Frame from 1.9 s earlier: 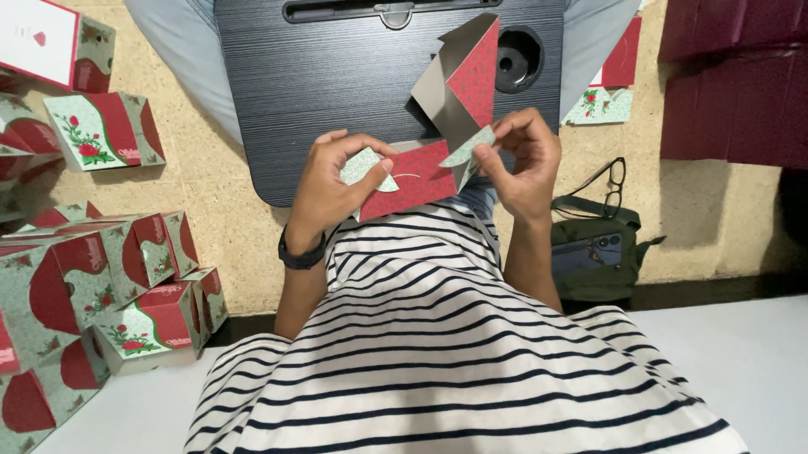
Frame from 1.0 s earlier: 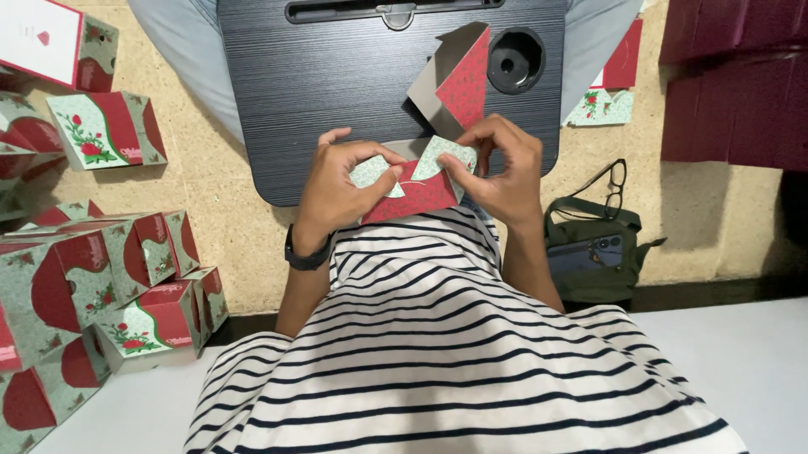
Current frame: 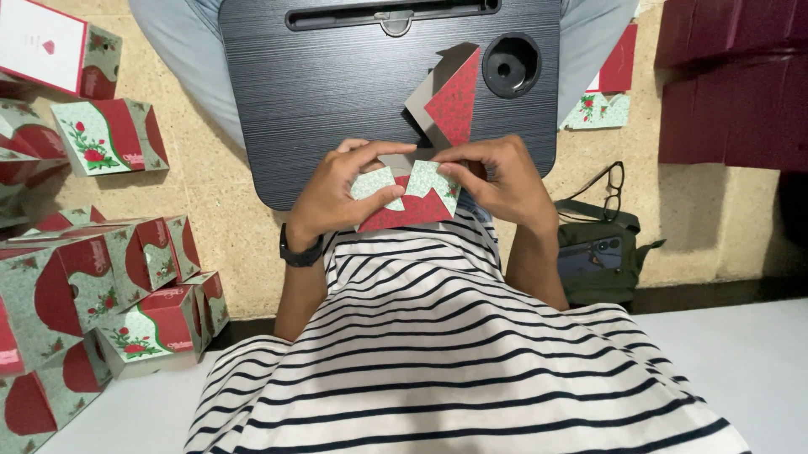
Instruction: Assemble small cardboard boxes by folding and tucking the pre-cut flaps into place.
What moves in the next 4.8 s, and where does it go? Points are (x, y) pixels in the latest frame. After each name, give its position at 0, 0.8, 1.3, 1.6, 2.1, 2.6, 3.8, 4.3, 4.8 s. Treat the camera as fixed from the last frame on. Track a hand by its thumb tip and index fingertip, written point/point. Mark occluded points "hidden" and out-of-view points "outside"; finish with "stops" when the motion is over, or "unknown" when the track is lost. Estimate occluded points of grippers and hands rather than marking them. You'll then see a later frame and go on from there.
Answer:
left hand: (407, 191)/(415, 150) (404, 192)/(409, 137) (403, 191)/(408, 136) (398, 186)/(405, 150) (397, 183)/(402, 148) (394, 177)/(394, 155) (393, 183)/(390, 164) (388, 186)/(369, 159) (381, 166)/(395, 158)
right hand: (442, 165)/(430, 161) (429, 171)/(420, 162) (417, 177)/(408, 176) (414, 178)/(407, 175) (413, 179)/(404, 176) (416, 175)/(404, 168) stops

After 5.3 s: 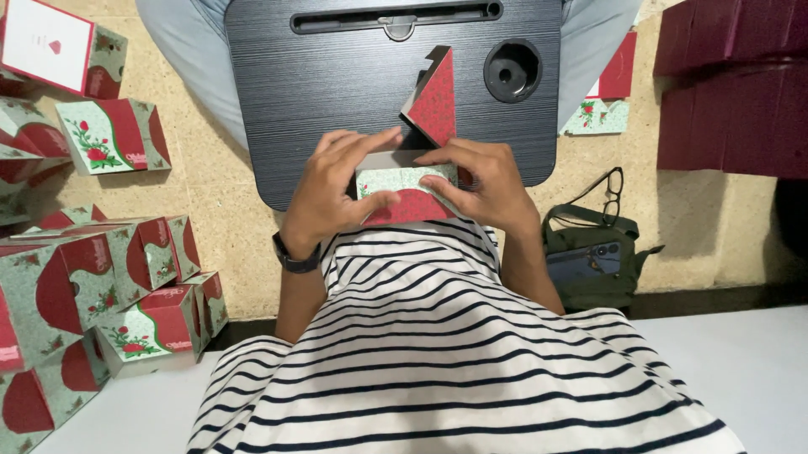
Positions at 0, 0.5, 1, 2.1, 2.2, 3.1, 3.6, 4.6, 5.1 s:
red and green floral cardboard box: (410, 161) (410, 141) (409, 127) (418, 86) (420, 85) (409, 104) (410, 108) (405, 111) (411, 106)
left hand: (406, 205)/(398, 132) (388, 204)/(377, 135) (380, 184)/(361, 117) (420, 176)/(442, 169) (443, 203)/(455, 184) (353, 98)/(341, 105) (339, 105)/(336, 101) (338, 102)/(342, 56) (380, 163)/(372, 122)
right hand: (420, 178)/(417, 163) (430, 161)/(428, 133) (434, 181)/(451, 128) (470, 136)/(469, 135) (468, 114)/(468, 116) (463, 92)/(465, 86) (472, 95)/(477, 91) (495, 94)/(495, 51) (455, 140)/(457, 109)

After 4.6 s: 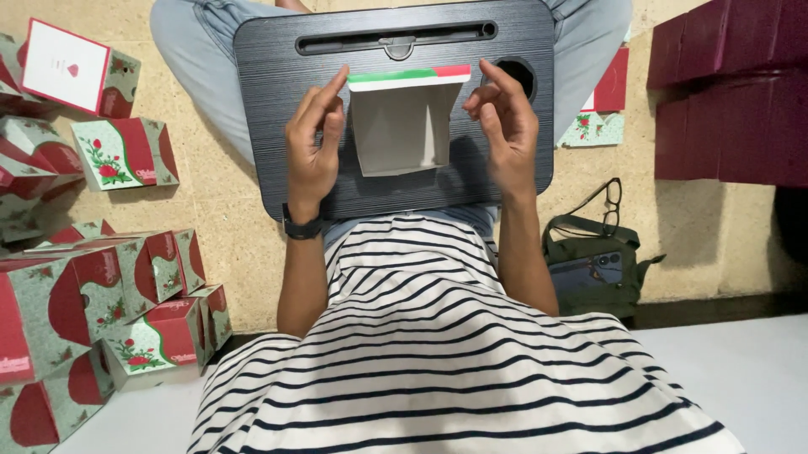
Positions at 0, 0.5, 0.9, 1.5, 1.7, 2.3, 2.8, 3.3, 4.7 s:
red and green floral cardboard box: (401, 121) (408, 118) (405, 113) (404, 112) (404, 113) (406, 113) (405, 113) (401, 120) (400, 169)
left hand: (338, 113)/(341, 71) (378, 171)/(370, 133) (380, 166)/(382, 151) (374, 160)/(379, 155) (374, 161)/(380, 157) (312, 130)/(311, 84) (398, 129)/(361, 71) (358, 137)/(347, 77) (347, 165)/(348, 99)
right hand: (486, 103)/(485, 64) (450, 148)/(451, 119) (443, 151)/(448, 133) (441, 150)/(447, 143) (441, 151)/(446, 146) (495, 118)/(494, 81) (433, 121)/(453, 68) (431, 141)/(448, 89) (449, 173)/(448, 95)

